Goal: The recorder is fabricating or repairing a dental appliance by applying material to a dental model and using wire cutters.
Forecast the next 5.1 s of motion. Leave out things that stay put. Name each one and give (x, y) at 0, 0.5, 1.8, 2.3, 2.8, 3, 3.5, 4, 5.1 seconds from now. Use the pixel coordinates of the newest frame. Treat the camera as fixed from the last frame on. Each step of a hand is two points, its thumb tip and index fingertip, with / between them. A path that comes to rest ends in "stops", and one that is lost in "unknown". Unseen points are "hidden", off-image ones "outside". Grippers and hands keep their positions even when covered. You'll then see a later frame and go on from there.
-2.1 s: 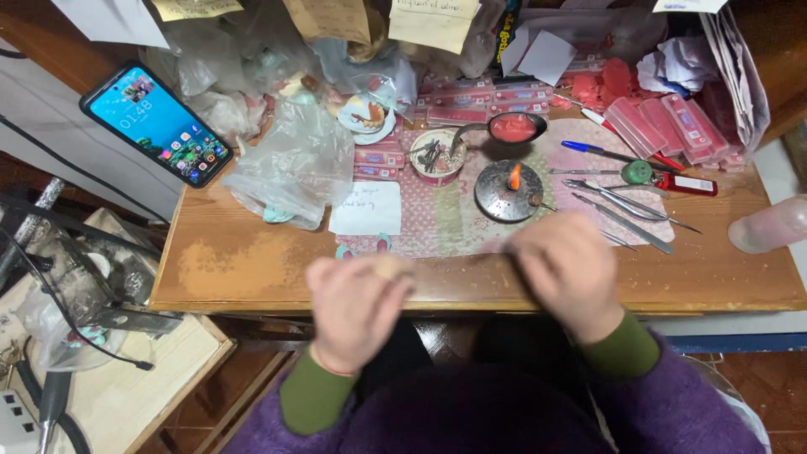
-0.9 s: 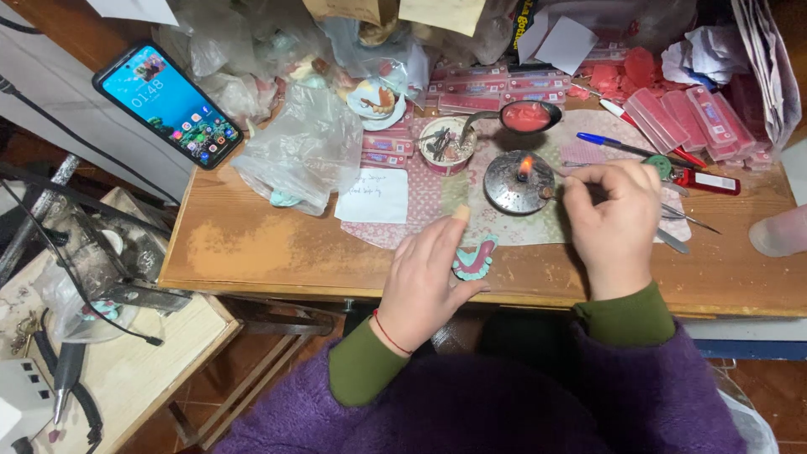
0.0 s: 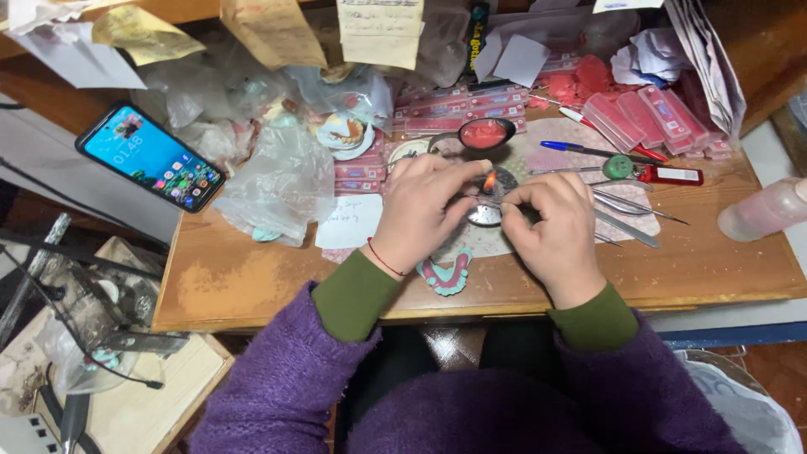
small pink wax strip: (490, 204) (500, 189) (505, 189) (513, 186) (489, 215) (484, 215) (490, 187) (492, 202) (493, 237)
left hand: (475, 203)/(483, 166) (468, 191)/(473, 151) (455, 187)/(433, 185) (423, 160)/(422, 182) (473, 213)/(448, 182) (473, 224)/(475, 188) (457, 187)/(452, 162) (468, 202)/(467, 174) (480, 240)/(487, 202)
right hand: (508, 207)/(515, 204) (530, 194)/(534, 173) (519, 189)/(528, 192) (530, 189)/(536, 191) (506, 211)/(513, 210) (502, 215)/(511, 214) (528, 194)/(529, 177) (517, 206)/(522, 186) (507, 245)/(504, 231)

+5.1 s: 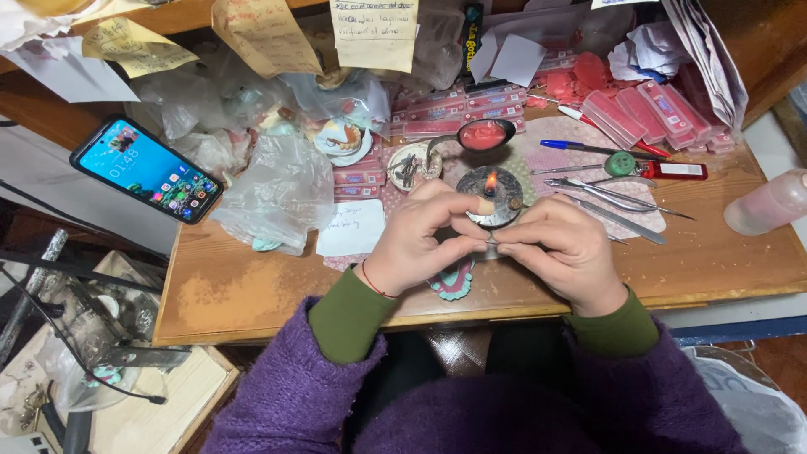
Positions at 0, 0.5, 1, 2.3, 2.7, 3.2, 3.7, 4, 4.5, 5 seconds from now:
small pink wax strip: (492, 241) (487, 233) (502, 191) (468, 267) (477, 244) (489, 216) (500, 190) (499, 194) (478, 226) (482, 227)
left hand: (479, 244)/(484, 207) (468, 229)/(470, 185) (434, 196)/(406, 155) (449, 309)/(462, 267) (448, 305)/(462, 269) (448, 305)/(454, 267) (439, 298)/(412, 257) (434, 299)/(411, 258) (450, 223)/(448, 165) (463, 226)/(464, 172)
right hand: (507, 249)/(503, 235) (507, 239)/(508, 228) (518, 199)/(520, 188) (472, 293)/(464, 288) (473, 280)/(475, 273) (472, 296)/(479, 286) (518, 189)/(520, 183) (522, 199)/(520, 189) (503, 229)/(503, 222) (506, 224)/(503, 218)

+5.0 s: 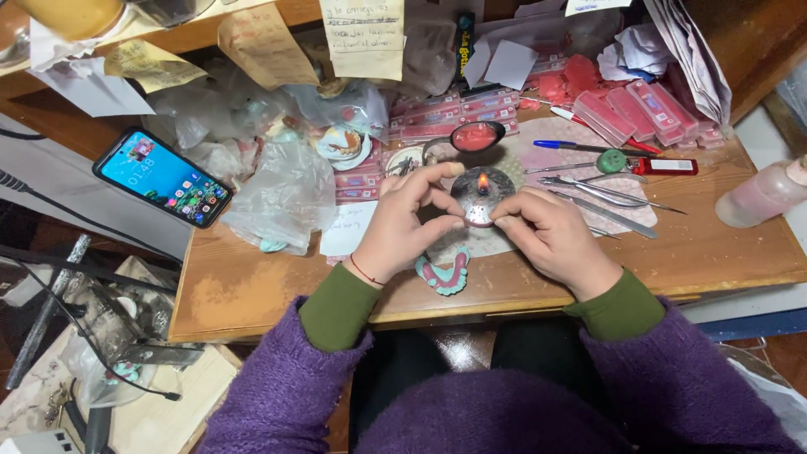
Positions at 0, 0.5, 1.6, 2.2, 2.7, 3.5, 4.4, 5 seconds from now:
small pink wax strip: (479, 223) (475, 195) (496, 192) (459, 267) hidden hidden hidden hidden
left hand: (460, 223)/(459, 170) (454, 197)/(447, 155) (448, 220)/(434, 203) (408, 269)/(391, 264) (455, 311)/(448, 254) (452, 305)/(457, 264) stops
right hand: (503, 220)/(499, 215) (523, 193)/(523, 182) (508, 203)/(512, 198) (475, 270)/(469, 262) (480, 282)/(467, 279) (478, 272)/(469, 264) (481, 274)/(478, 269) (477, 288)/(470, 280)

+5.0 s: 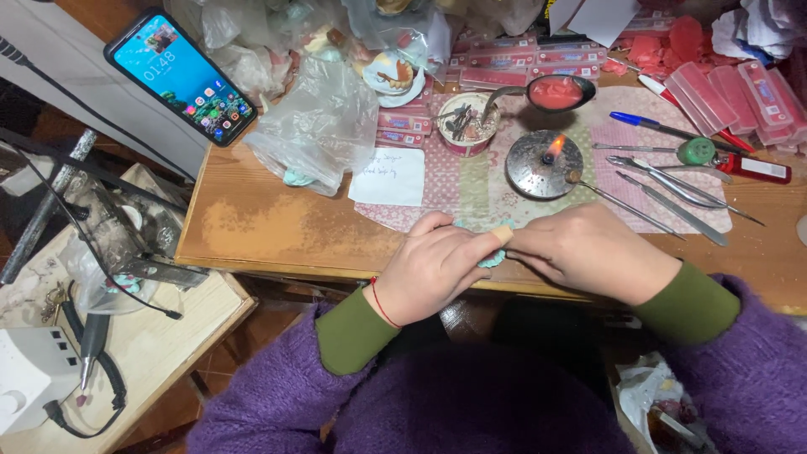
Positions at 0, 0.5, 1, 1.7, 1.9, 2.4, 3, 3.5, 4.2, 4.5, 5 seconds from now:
left hand: (489, 274)/(505, 229) (488, 273)/(494, 220) (488, 273)/(508, 246) (487, 265)/(519, 236) (488, 267)/(514, 232) (488, 267)/(507, 229) (486, 272)/(505, 231) (489, 267)/(513, 237) (486, 267)/(513, 241) (490, 270)/(509, 233) (478, 280)/(464, 192)
right hand: (520, 258)/(513, 249) (511, 257)/(492, 249) (514, 261)/(503, 249) (515, 258)/(500, 251) (513, 258)/(505, 251) (511, 259)/(522, 249) (513, 261)/(514, 253) (511, 263)/(512, 251) (511, 262)/(506, 251) (510, 259)/(508, 243) (546, 256)/(547, 223)

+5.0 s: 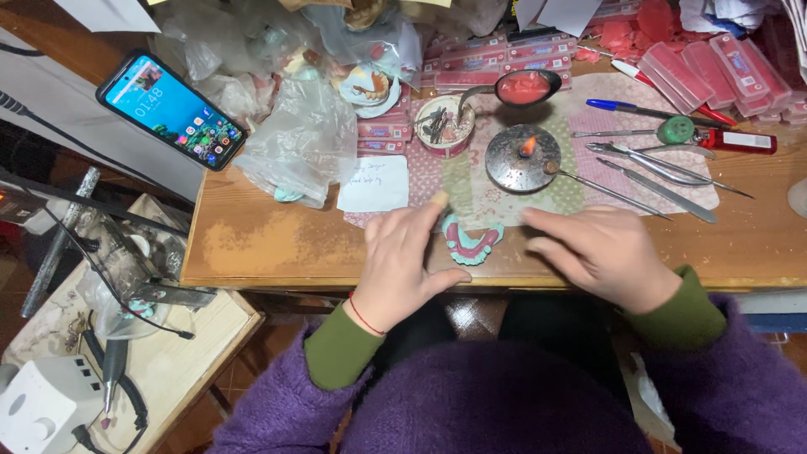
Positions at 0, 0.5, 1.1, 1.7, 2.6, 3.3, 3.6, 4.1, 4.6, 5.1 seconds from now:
teal dental model with pink wax: (472, 243) (466, 242) (467, 221) (445, 223) (416, 224) (419, 226) (417, 224) (427, 230) (454, 256) (464, 253)
translucent plastic torch bottle: (798, 197) (798, 197) (575, 256) (529, 252) (484, 262) (478, 265) (489, 267) (511, 254) outside (804, 197)
left hand: (466, 280)/(441, 195) (471, 271)/(439, 189) (478, 243)/(430, 188) (466, 248)/(395, 181) (439, 242)/(360, 202) (438, 242)/(365, 216) (440, 242)/(369, 208) (449, 249)/(378, 205) (464, 284)/(415, 207) (471, 288)/(436, 205)
right hand: (528, 251)/(525, 218) outside (547, 286)/(582, 228) (504, 286)/(528, 224) (462, 305)/(472, 240) (457, 297)/(471, 240) (468, 295)/(483, 242) (488, 279)/(509, 228) (771, 199)/outside (805, 224)/outside

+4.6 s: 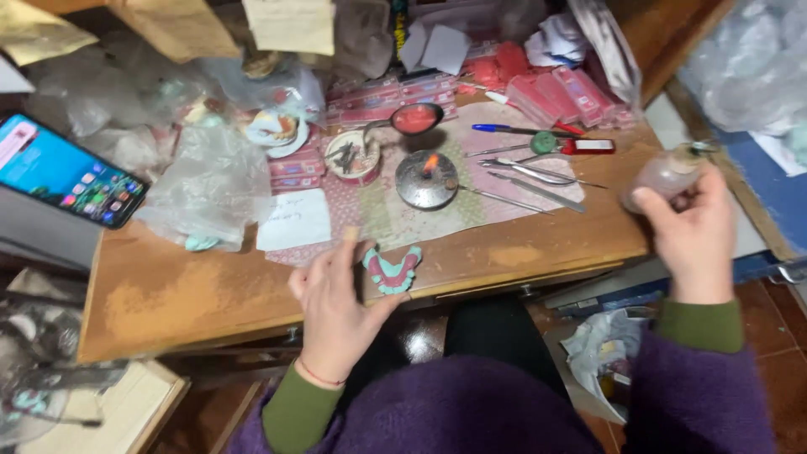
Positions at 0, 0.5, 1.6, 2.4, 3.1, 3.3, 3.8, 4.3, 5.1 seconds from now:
teal dental model with pink wax: (392, 271) (401, 267) (401, 270) (401, 274) (398, 275) (400, 277) (400, 271) (411, 265) (411, 286)
wooden tool drawer: (523, 286) hidden hidden hidden hidden hidden hidden (538, 284) (568, 369)
left hand: (405, 297)/(350, 228) (412, 300)/(370, 224) (408, 297)/(414, 254) (407, 304)/(408, 248) (399, 304)/(402, 241) (397, 301)/(406, 244) (397, 297)/(405, 246) (408, 301)/(404, 257) (415, 421)/(403, 392)
right hand: (640, 193)/(671, 165) (663, 210)/(664, 197) (439, 285)/(433, 261) (424, 292)/(422, 273) (424, 283)/(421, 270) (425, 289)/(416, 276) (428, 277)/(422, 266) (548, 315)/(550, 286) outside

